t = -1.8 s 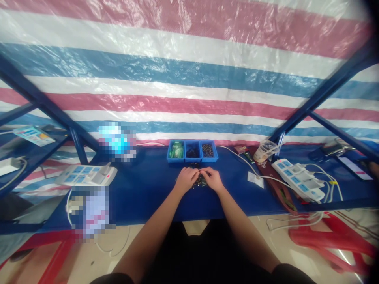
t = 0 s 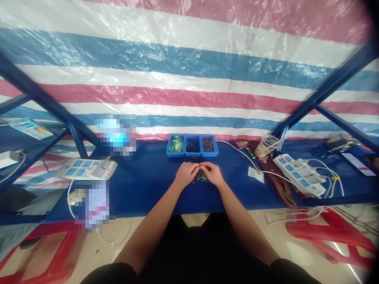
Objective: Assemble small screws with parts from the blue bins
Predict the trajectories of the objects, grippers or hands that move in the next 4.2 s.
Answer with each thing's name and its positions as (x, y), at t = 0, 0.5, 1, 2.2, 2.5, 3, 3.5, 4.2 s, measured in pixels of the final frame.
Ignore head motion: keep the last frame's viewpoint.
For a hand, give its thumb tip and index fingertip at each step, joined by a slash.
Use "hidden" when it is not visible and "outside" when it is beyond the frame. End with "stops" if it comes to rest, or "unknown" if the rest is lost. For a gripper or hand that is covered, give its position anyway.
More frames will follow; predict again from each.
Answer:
right hand: (202, 167)/(200, 165) (201, 168)/(200, 165) (201, 168)/(200, 164) (201, 168)/(200, 165) (200, 169)/(199, 166) (202, 168)/(201, 165) (206, 160)/(207, 153) (203, 164)/(200, 159)

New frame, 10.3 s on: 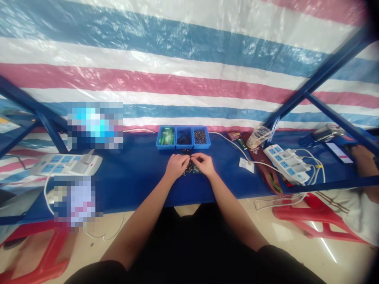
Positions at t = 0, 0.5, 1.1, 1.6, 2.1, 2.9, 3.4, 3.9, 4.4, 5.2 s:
left hand: (188, 160)/(189, 158) (188, 160)/(189, 158) (188, 159)/(189, 158) (187, 159)/(189, 156) (188, 159)/(189, 157) (181, 154)/(182, 153) (187, 151)/(187, 150) (189, 155)/(189, 152) (188, 159)/(189, 157) (186, 156)/(187, 155)
right hand: (193, 159)/(192, 156) (193, 159)/(192, 157) (192, 158)/(191, 158) (192, 158)/(192, 157) (192, 158)/(191, 157) (192, 146)/(191, 140) (193, 154)/(191, 152) (193, 154)/(192, 155) (191, 158)/(190, 158) (191, 155)/(190, 150)

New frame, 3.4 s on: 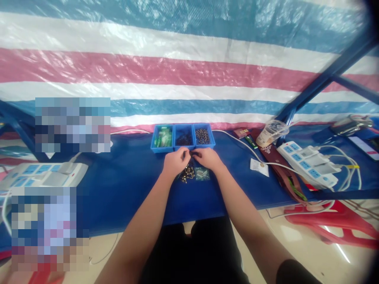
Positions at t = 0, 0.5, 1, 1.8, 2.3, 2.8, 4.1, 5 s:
left hand: (187, 153)/(187, 152) (190, 158)/(190, 155) (189, 163)/(190, 160) (187, 159)/(188, 159) stops

